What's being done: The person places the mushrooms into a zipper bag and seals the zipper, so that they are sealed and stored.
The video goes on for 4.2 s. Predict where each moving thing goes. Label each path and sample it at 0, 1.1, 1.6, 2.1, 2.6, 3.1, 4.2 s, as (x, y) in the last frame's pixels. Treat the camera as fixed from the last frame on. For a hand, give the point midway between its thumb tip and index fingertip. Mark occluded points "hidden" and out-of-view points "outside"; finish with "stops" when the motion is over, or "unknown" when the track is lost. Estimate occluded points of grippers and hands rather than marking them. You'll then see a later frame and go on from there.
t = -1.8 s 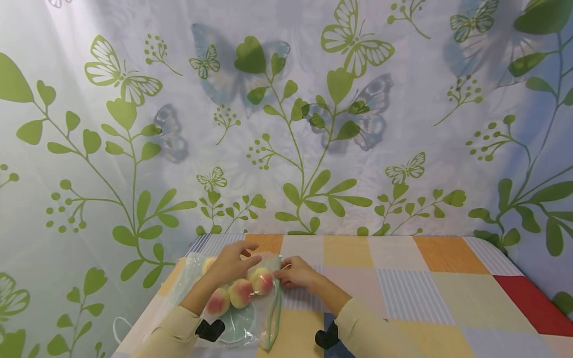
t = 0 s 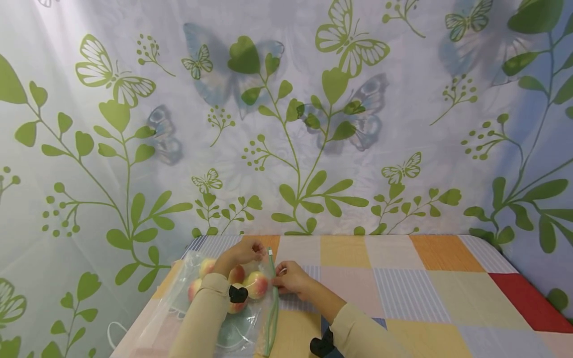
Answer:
right hand: (275, 281) (273, 254) (273, 255) (273, 257) (274, 263) (275, 267) (276, 276)

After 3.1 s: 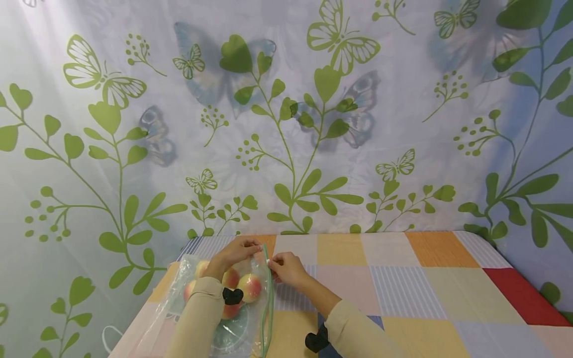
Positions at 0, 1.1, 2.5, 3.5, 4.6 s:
right hand: (271, 266) (272, 276) (272, 288) (272, 298) (271, 310)

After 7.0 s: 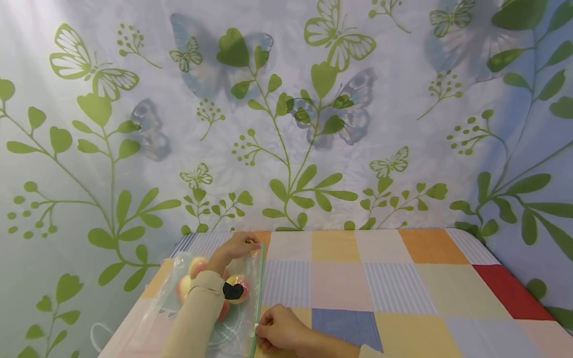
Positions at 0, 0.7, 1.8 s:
right hand: (260, 337) (259, 350) unknown

